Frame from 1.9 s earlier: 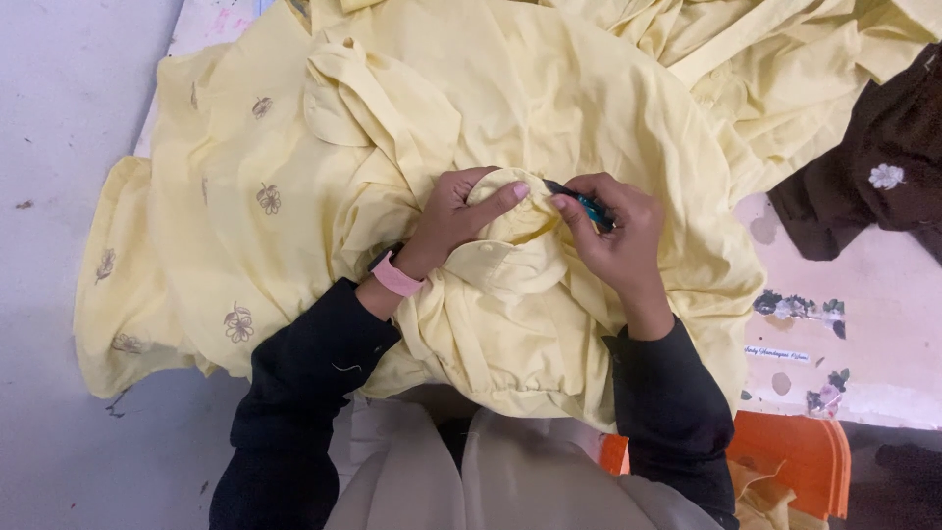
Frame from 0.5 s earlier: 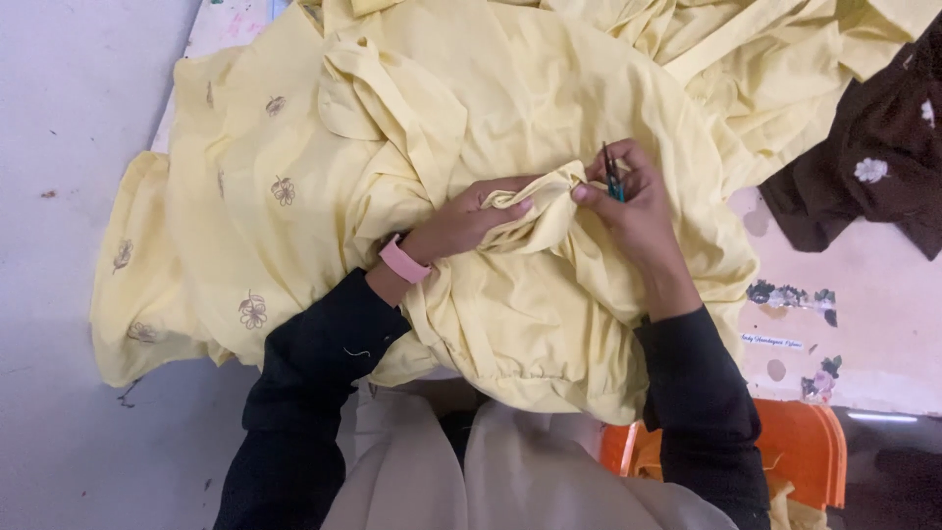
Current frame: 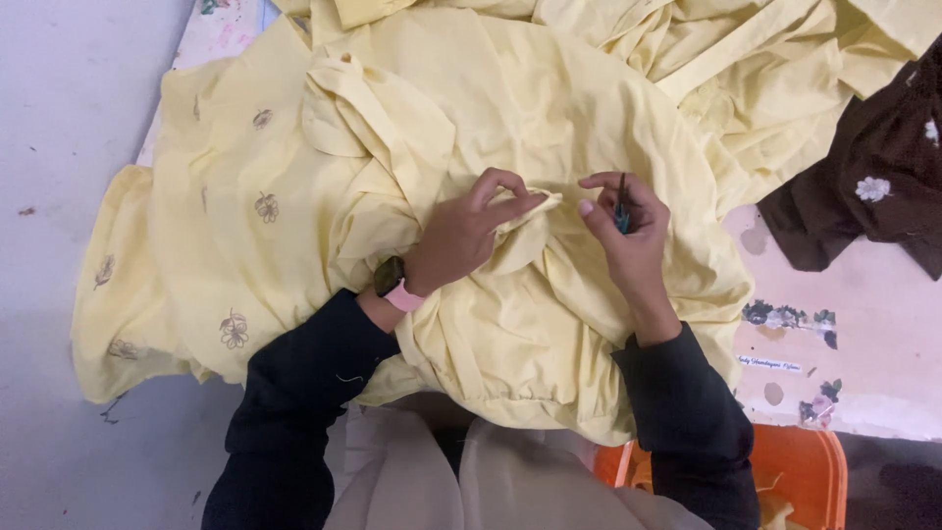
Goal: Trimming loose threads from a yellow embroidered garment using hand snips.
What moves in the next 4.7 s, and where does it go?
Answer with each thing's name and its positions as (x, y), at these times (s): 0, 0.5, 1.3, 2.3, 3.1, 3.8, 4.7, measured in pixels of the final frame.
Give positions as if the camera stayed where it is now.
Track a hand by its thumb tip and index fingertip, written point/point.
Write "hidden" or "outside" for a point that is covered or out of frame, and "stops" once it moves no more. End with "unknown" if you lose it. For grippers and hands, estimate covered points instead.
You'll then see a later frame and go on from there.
teal-handled thread snips: (621, 208) (614, 230) (573, 215) (605, 214) (594, 232) (514, 278) (556, 252)
left hand: (499, 214)/(544, 202) (509, 211)/(541, 185) (511, 206)/(538, 190) (494, 201)/(523, 164) (523, 215)/(519, 192) (527, 225)/(524, 219) (527, 239)/(529, 228)
right hand: (577, 201)/(585, 181) (580, 202)/(584, 195) (554, 206)/(564, 194) (572, 197)/(575, 195) (593, 203)/(589, 200) (530, 247)/(525, 249) (562, 236)/(540, 210)

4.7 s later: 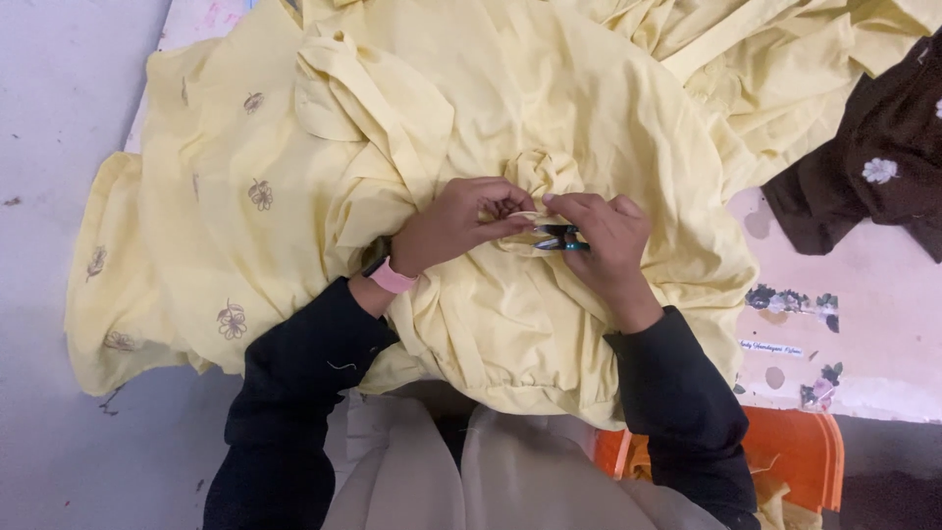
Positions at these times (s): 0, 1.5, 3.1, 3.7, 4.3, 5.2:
yellow embroidered garment: (418, 206) (443, 237) (438, 190) (445, 217) (420, 201) (419, 199)
teal-handled thread snips: (561, 238) (902, 307) outside (648, 203) (677, 267) (555, 313)
left hand: (531, 225)/(533, 214) (399, 270)/(410, 242) (85, 33)/(74, 20) (483, 199)/(486, 153) (429, 298)/(411, 245) (250, 64)/(259, 76)
right hand: (567, 222)/(545, 196) (852, 262)/(875, 254) (921, 147)/outside (622, 211)/(638, 191) (643, 261)/(643, 254) (544, 319)/(540, 298)

